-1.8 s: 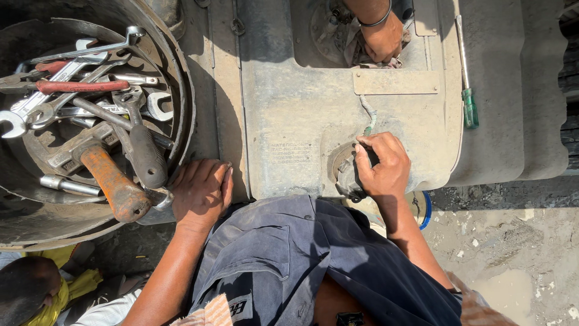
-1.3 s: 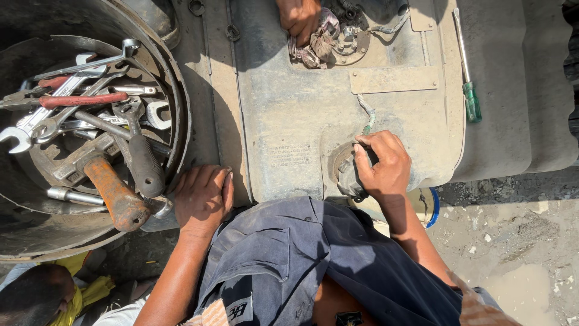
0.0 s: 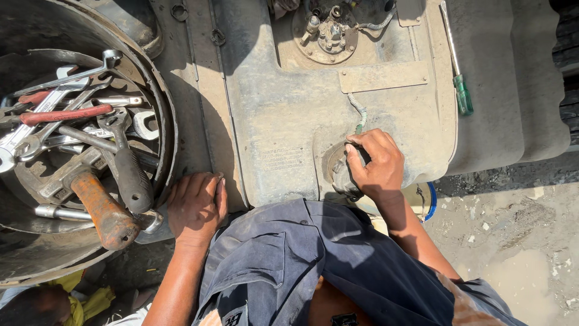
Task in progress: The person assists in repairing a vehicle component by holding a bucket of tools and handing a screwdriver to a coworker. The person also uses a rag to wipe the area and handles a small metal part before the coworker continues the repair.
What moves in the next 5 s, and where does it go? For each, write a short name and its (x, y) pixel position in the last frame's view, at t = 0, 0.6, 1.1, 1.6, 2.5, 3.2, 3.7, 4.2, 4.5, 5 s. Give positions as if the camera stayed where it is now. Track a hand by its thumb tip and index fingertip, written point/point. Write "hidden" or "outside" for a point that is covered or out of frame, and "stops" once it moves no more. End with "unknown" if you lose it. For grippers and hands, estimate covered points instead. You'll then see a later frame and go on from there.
left hand: (222, 180)/(217, 177) (220, 185)/(215, 182) (207, 180)/(203, 175) (214, 175)/(208, 174) (206, 166)/(200, 166) (203, 162)/(196, 164) (205, 163)/(199, 165) (208, 166)/(200, 167) (212, 171)/(206, 169) unknown
right hand: (349, 148)/(350, 139) (348, 148)/(349, 139) (348, 147)/(353, 144) (346, 151)/(351, 149) (331, 160)/(332, 152) (334, 154)/(333, 145) (330, 99)/(336, 52) (342, 159)/(340, 143) (342, 162)/(340, 149) (342, 160)/(338, 151)

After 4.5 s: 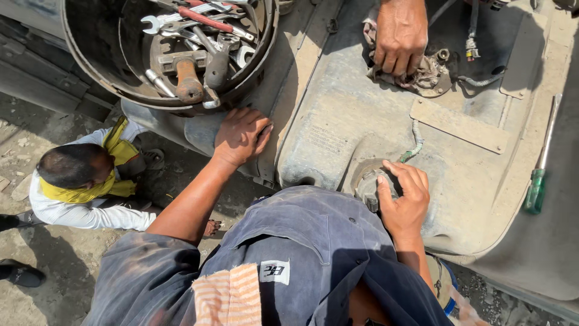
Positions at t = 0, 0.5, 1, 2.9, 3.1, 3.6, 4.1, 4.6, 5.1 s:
ratchet wrench with black grip: (220, 63) (220, 63) (220, 63) hidden (235, 45) (247, 24) (409, 165) (428, 200) (395, 246)

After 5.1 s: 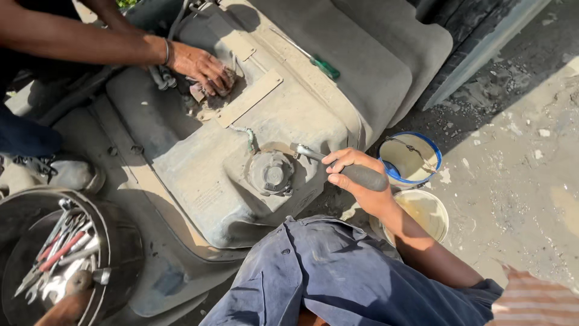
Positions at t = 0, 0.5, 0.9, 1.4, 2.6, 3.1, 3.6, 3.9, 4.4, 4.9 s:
ratchet wrench with black grip: (342, 167) (372, 197) (362, 201) (369, 159) (343, 112) (288, 122) (276, 170) (277, 166) (276, 166) (277, 175)
long chrome socket: hidden hidden hidden hidden hidden (213, 216) (234, 206) (237, 205) (210, 189) (255, 186)
left hand: (114, 183)/(111, 190) (150, 169)/(145, 176) (157, 178)/(151, 184) (124, 206)/(119, 214) unknown
right hand: (332, 178)/(336, 172) (359, 202)/(364, 202) (349, 204)/(354, 204) (362, 162)/(366, 161) (358, 117)/(359, 110) (312, 125)/(300, 127) (301, 187)/(301, 171) (306, 180)/(295, 149) (340, 156)/(306, 151) (281, 170)/(286, 172)

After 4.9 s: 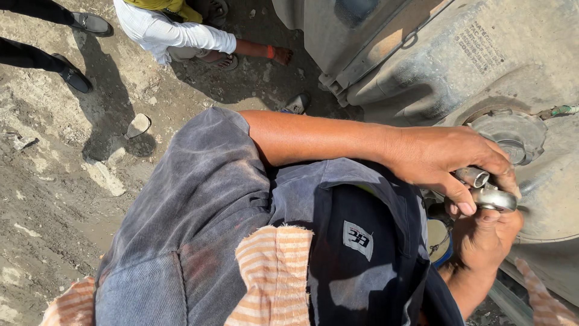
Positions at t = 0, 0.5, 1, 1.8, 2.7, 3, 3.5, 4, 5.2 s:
ratchet wrench with black grip: (484, 204) (471, 218) (474, 224) (471, 230) (517, 179) (477, 159) (425, 173) (450, 192) outside
long chrome socket: (469, 177) (463, 141) (463, 161) (471, 151) (437, 71) (430, 95) (409, 149) (448, 166) hidden
left hand: (463, 217)/(512, 194) (459, 156)/(484, 141) (471, 156)/(488, 148) (474, 163)/(485, 133) (442, 74)/(458, 50) (425, 103)/(442, 89) (401, 141)/(421, 145) (444, 160)/(488, 152) (561, 37)/(577, 1)
right hand: (494, 213)/(468, 197) (491, 226)/(464, 220) (503, 232)/(465, 221) (497, 236)/(478, 216) (495, 133)/(509, 152) (484, 157)/(463, 161) (416, 173)/(408, 173) (461, 195)/(457, 169) outside

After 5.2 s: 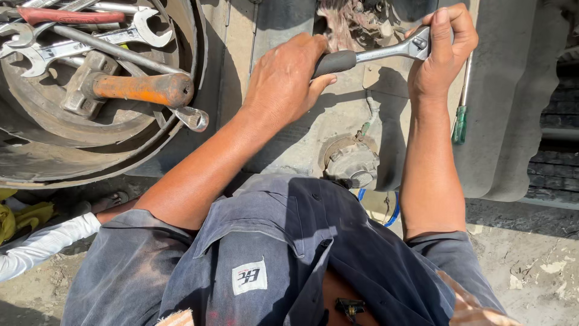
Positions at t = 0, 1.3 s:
ratchet wrench with black grip: (362, 57) (373, 11)
right hand: (440, 12)/(429, 27) outside/(376, 0)

